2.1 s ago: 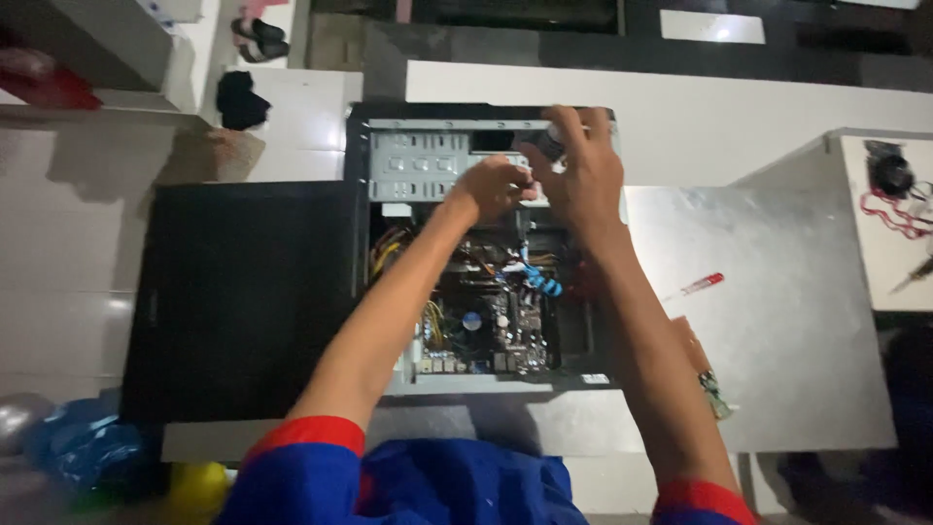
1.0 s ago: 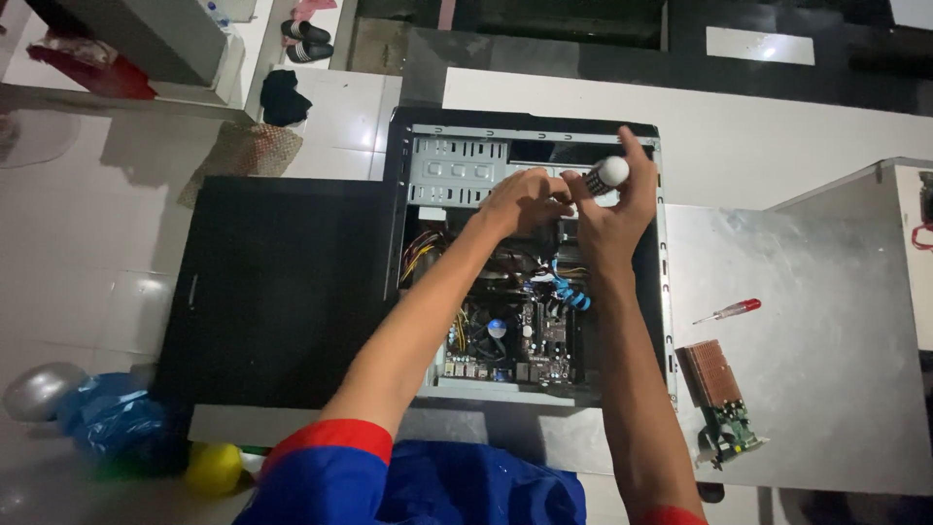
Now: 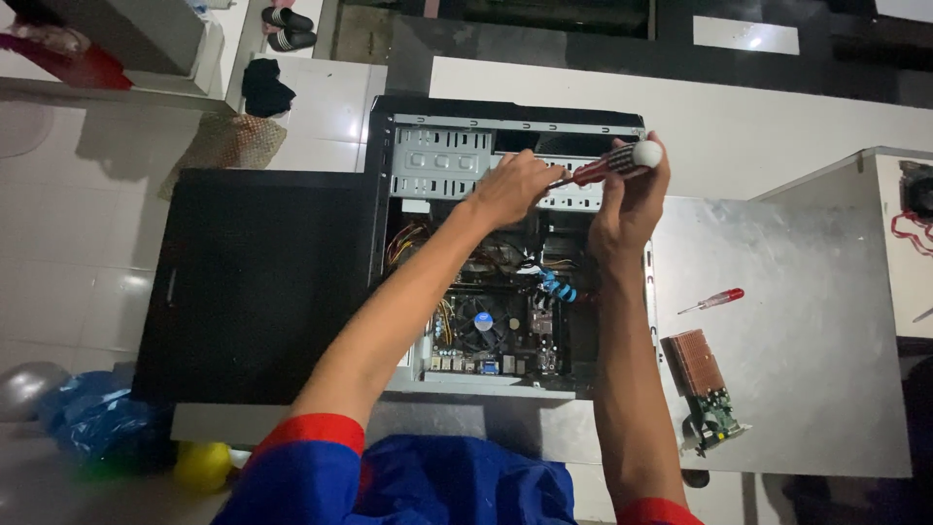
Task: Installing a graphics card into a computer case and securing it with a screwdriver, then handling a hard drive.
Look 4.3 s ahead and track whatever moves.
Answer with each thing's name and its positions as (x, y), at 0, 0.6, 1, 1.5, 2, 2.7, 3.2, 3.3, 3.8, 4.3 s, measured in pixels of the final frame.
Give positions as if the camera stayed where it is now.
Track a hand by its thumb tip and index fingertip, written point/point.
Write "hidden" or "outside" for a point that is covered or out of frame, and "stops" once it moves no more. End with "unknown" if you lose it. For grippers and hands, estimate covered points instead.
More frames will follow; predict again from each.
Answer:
red and white flag-pattern screwdriver: (602, 168) (638, 169) (619, 161) (605, 159) (607, 160) (600, 137) (573, 131) (570, 130) (586, 129) (581, 124)
left hand: (550, 191)/(554, 186) (498, 173)/(509, 160) (500, 175)/(515, 149) (502, 179)/(512, 146) (503, 177)/(511, 148) (499, 161)/(508, 135) (496, 154)/(501, 134) stops
right hand: (612, 173)/(649, 136) (655, 172)/(692, 147) (630, 164)/(668, 147) (613, 165)/(647, 144) (616, 164)/(649, 147) (606, 137)/(643, 96) (570, 103)/(594, 102) (566, 100)/(586, 98) (592, 108)/(603, 98) (584, 129)/(585, 95)

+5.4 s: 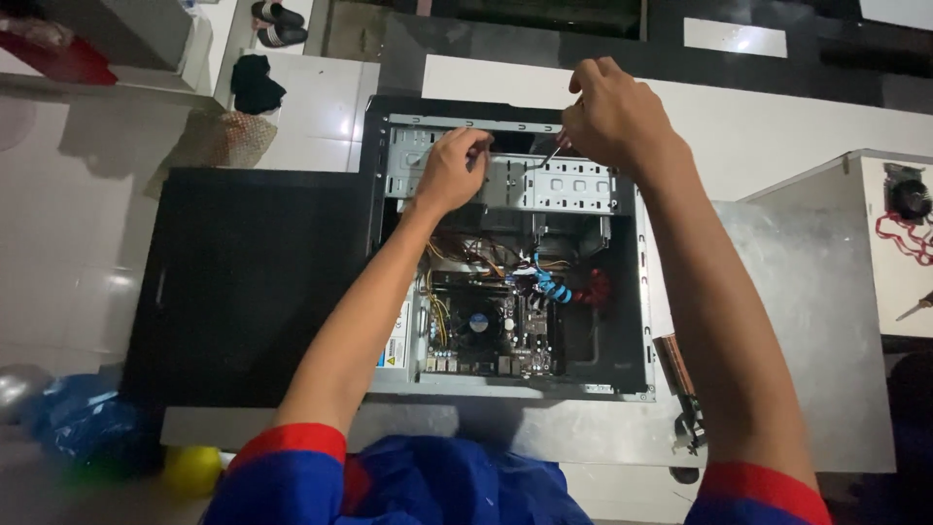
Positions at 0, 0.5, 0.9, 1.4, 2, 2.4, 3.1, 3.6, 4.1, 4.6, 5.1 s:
red and white flag-pattern screwdriver: (566, 136) (572, 136) (566, 139) (562, 123) (563, 125) (564, 133) (581, 129) (646, 175) (665, 181) (658, 183) (657, 183)
left hand: (486, 154)/(491, 141) (484, 154)/(491, 146) (491, 159)/(495, 167) (531, 171)/(538, 155) (535, 166)/(537, 161) (530, 164)/(535, 160) (533, 163)/(535, 168) (542, 167)/(542, 167) (543, 164)/(535, 168) (541, 165)/(535, 158) (533, 172)/(539, 151)
right hand: (571, 106)/(576, 89) (563, 88)/(583, 96) (565, 91)/(580, 101) (556, 138)/(558, 98) (570, 109)/(568, 96) (559, 95)/(557, 106) (576, 136)/(585, 111) (677, 186)/(698, 173) (692, 202)/(705, 197) (685, 202)/(698, 196) (683, 200)/(696, 195)

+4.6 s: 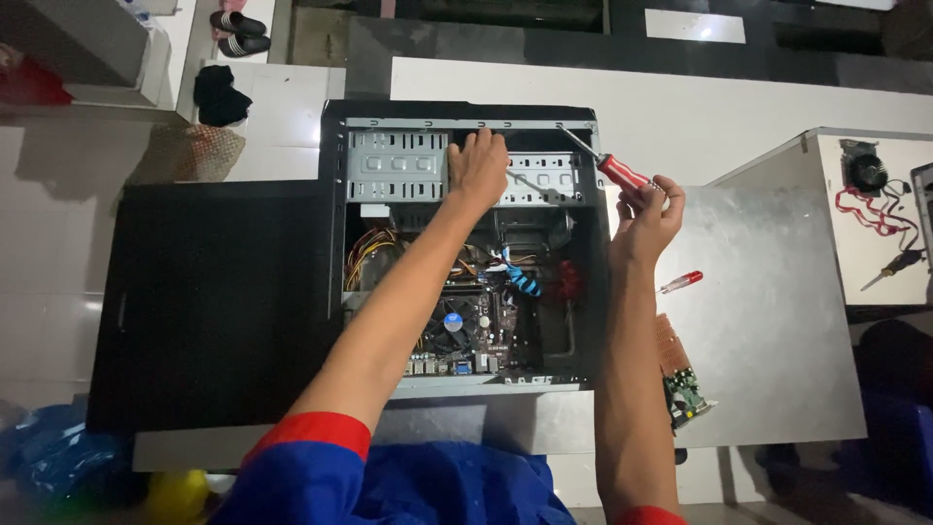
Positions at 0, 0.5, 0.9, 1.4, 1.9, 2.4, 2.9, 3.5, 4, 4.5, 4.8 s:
red and white flag-pattern screwdriver: (618, 171) (617, 171) (616, 170) (616, 170) (620, 170) (618, 169) (620, 170) (416, 156) (383, 164) (394, 158) (393, 162)
left hand: (505, 161)/(499, 154) (498, 167)/(502, 146) (495, 168)/(501, 160) (503, 155)/(503, 152) (488, 147)/(486, 145) (454, 169)/(451, 167) (449, 152)/(449, 151) (318, 130)/(316, 121) (361, 150)/(349, 132) (377, 149)/(378, 133) (383, 150)/(383, 140)
right hand: (645, 188)/(657, 181) (643, 186)/(655, 180) (643, 186)/(654, 180) (644, 186)/(655, 180) (645, 186)/(657, 180) (643, 185)/(656, 179) (645, 184)/(658, 179) (420, 188)/(440, 171) (381, 197)/(396, 178) (504, 223)/(523, 218) (476, 243)/(508, 234)

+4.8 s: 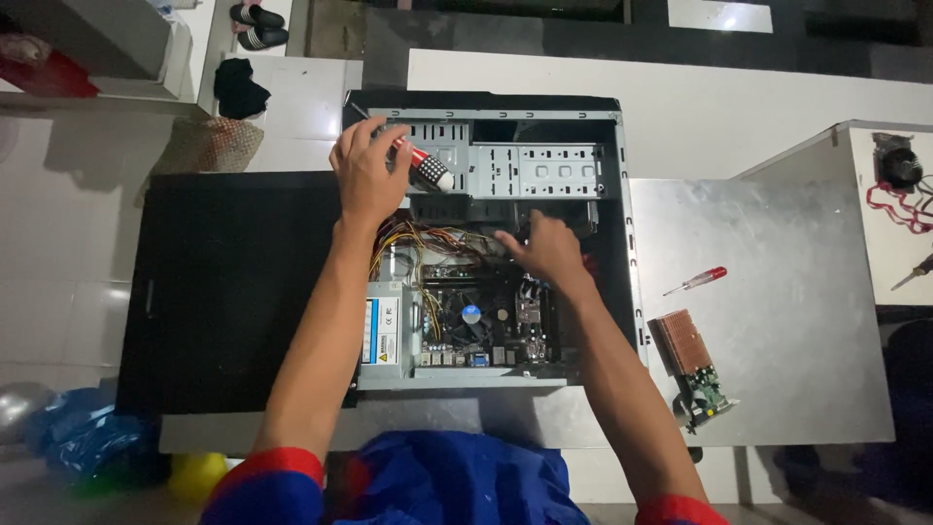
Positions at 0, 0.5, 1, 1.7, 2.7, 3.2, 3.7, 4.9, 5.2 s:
left hand: (406, 143)/(405, 133) (408, 141)/(402, 132) (407, 140)/(403, 130) (517, 241)/(536, 228) (517, 238)/(537, 230) (521, 241)/(535, 230) (523, 241)/(499, 251) (494, 282)/(487, 281) (490, 284)/(489, 273)
right hand: (497, 237)/(528, 228) (519, 251)/(532, 248) (518, 252)/(531, 248) (527, 241)/(534, 252) (522, 243)/(530, 249) (512, 254)/(522, 240) (524, 271)/(530, 257) (516, 244)/(535, 247) (508, 249)/(526, 259)

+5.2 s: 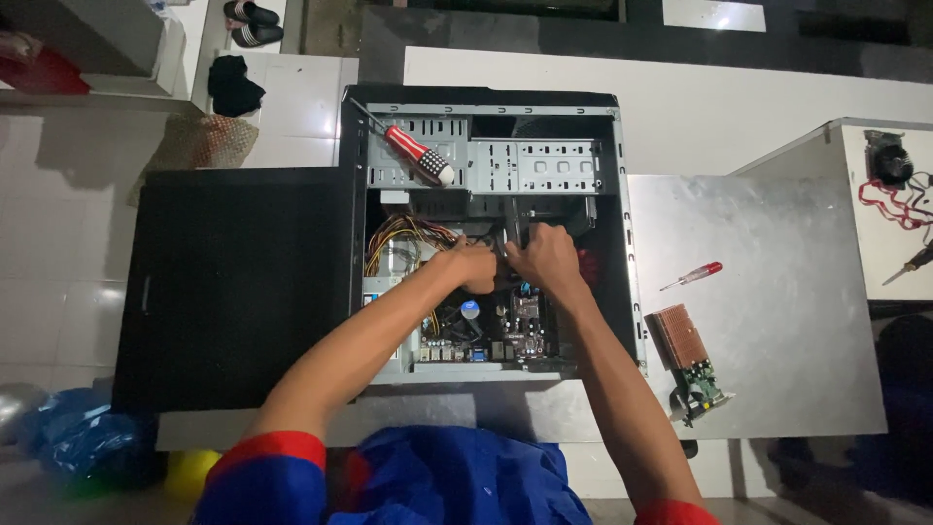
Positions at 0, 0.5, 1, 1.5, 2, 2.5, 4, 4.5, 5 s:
silver and black hard drive: (515, 222) (526, 241) (553, 235) (625, 217) (647, 221) (645, 222) (522, 247) (512, 229) (505, 228)
left hand: (489, 280)/(487, 269) (497, 291)/(492, 280) (509, 277)/(502, 276) (508, 274)/(505, 270) (510, 268)/(508, 259) (508, 243)/(506, 231) (492, 273)/(480, 257) (487, 267)/(481, 254) (490, 266)/(483, 233)
right hand: (507, 244)/(525, 254) (519, 276)/(545, 284) (560, 263)/(563, 276) (630, 241)/(621, 263) (659, 242)/(639, 263) (654, 243)/(637, 261) (522, 269)/(540, 280) (514, 248)/(527, 260) (501, 247)/(520, 258)

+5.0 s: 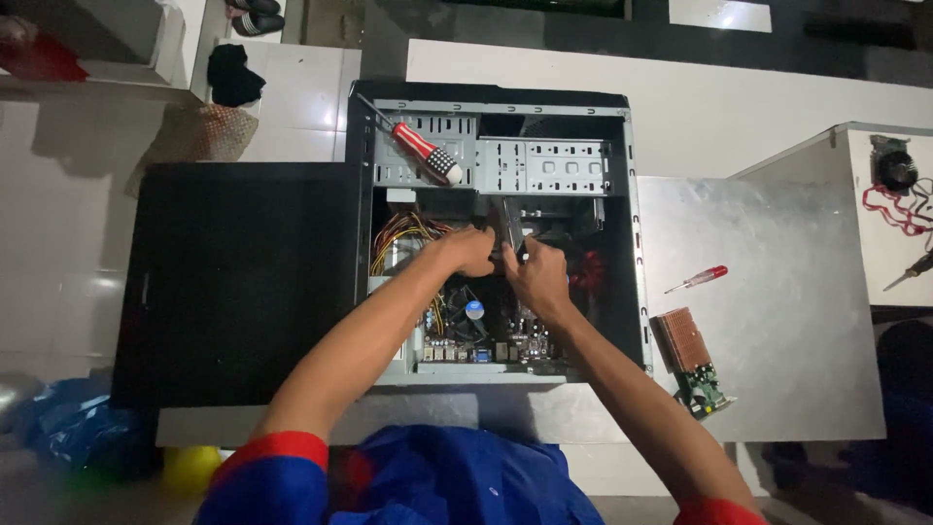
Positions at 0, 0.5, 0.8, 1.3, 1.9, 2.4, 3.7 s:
silver and black hard drive: (509, 227) (504, 226) (505, 225) (503, 232) (500, 219) (492, 212) (489, 206)
left hand: (493, 266)/(486, 232) (500, 270)/(488, 224) (494, 268)/(488, 223) (504, 278)/(492, 257) (492, 263)/(485, 219) (485, 241)/(483, 200) (513, 215)/(486, 195)
right hand: (505, 247)/(523, 258) (497, 252)/(509, 258) (495, 248)/(508, 235) (495, 258)/(510, 231) (497, 241)/(509, 224) (490, 225)/(505, 205) (641, 221)/(641, 217)

